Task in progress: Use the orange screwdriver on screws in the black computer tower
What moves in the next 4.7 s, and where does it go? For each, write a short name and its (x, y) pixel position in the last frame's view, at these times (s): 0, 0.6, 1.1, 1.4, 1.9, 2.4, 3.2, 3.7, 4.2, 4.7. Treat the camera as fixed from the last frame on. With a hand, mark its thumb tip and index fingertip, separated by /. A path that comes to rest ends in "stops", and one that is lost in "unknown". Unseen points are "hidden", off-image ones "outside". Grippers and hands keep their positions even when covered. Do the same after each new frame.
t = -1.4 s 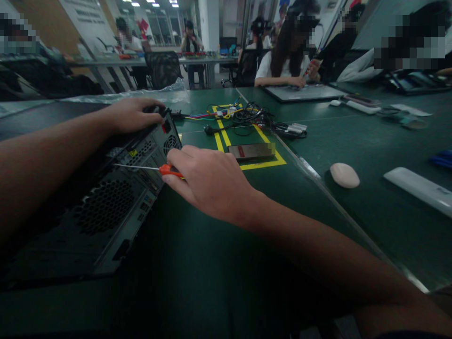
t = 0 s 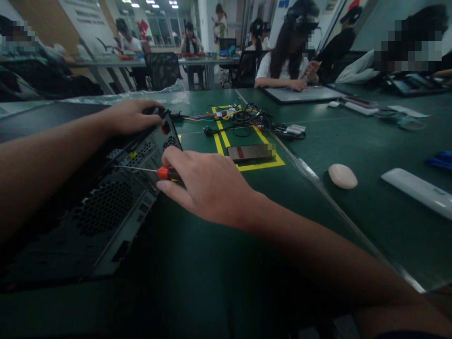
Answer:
right hand: (161, 179)/(166, 165) (173, 170)/(165, 162) (174, 165)/(170, 165) (170, 168)/(169, 161) (162, 166)/(174, 167) (179, 163)/(167, 161) (175, 170)/(169, 160) (166, 173)/(174, 172) (176, 169)/(169, 163) (175, 168)/(172, 163)

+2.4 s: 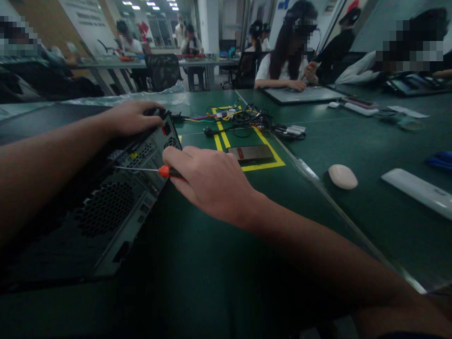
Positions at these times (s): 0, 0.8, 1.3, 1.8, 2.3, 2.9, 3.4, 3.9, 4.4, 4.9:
right hand: (180, 164)/(168, 162) (175, 171)/(169, 161) (167, 174)/(174, 173) (176, 170)/(170, 164) (176, 169)/(172, 164) (172, 168)/(174, 166) (174, 170)/(169, 159) (179, 164)/(171, 160) (180, 165)/(169, 157) (180, 164)/(168, 155)

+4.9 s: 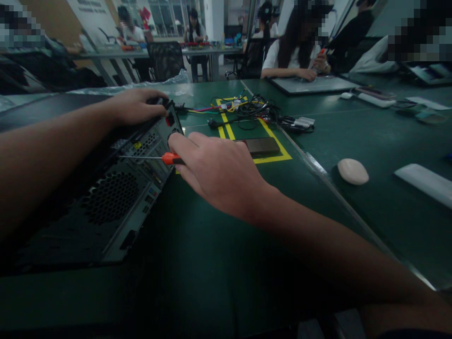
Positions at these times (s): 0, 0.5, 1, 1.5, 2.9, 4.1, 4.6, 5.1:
right hand: (185, 154)/(172, 146) (184, 153)/(177, 150) (185, 154)/(181, 158) (177, 157)/(181, 162) (176, 162)/(175, 159) (182, 153)/(174, 150) (173, 165)/(168, 150) (182, 157)/(167, 147)

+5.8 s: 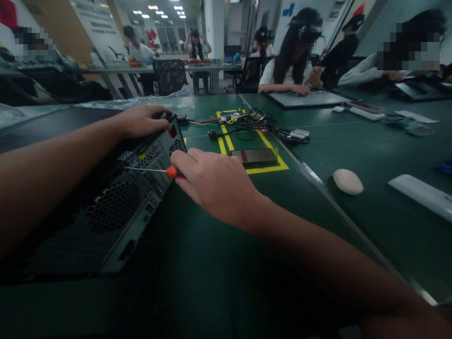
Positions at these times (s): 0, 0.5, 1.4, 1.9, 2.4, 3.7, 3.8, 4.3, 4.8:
right hand: (182, 171)/(174, 164) (175, 173)/(182, 177) (181, 171)/(175, 165) (174, 170)/(184, 172) (185, 169)/(174, 162) (179, 172)/(183, 174) (177, 173)/(184, 176) (181, 175)/(164, 157) (180, 171)/(178, 168)

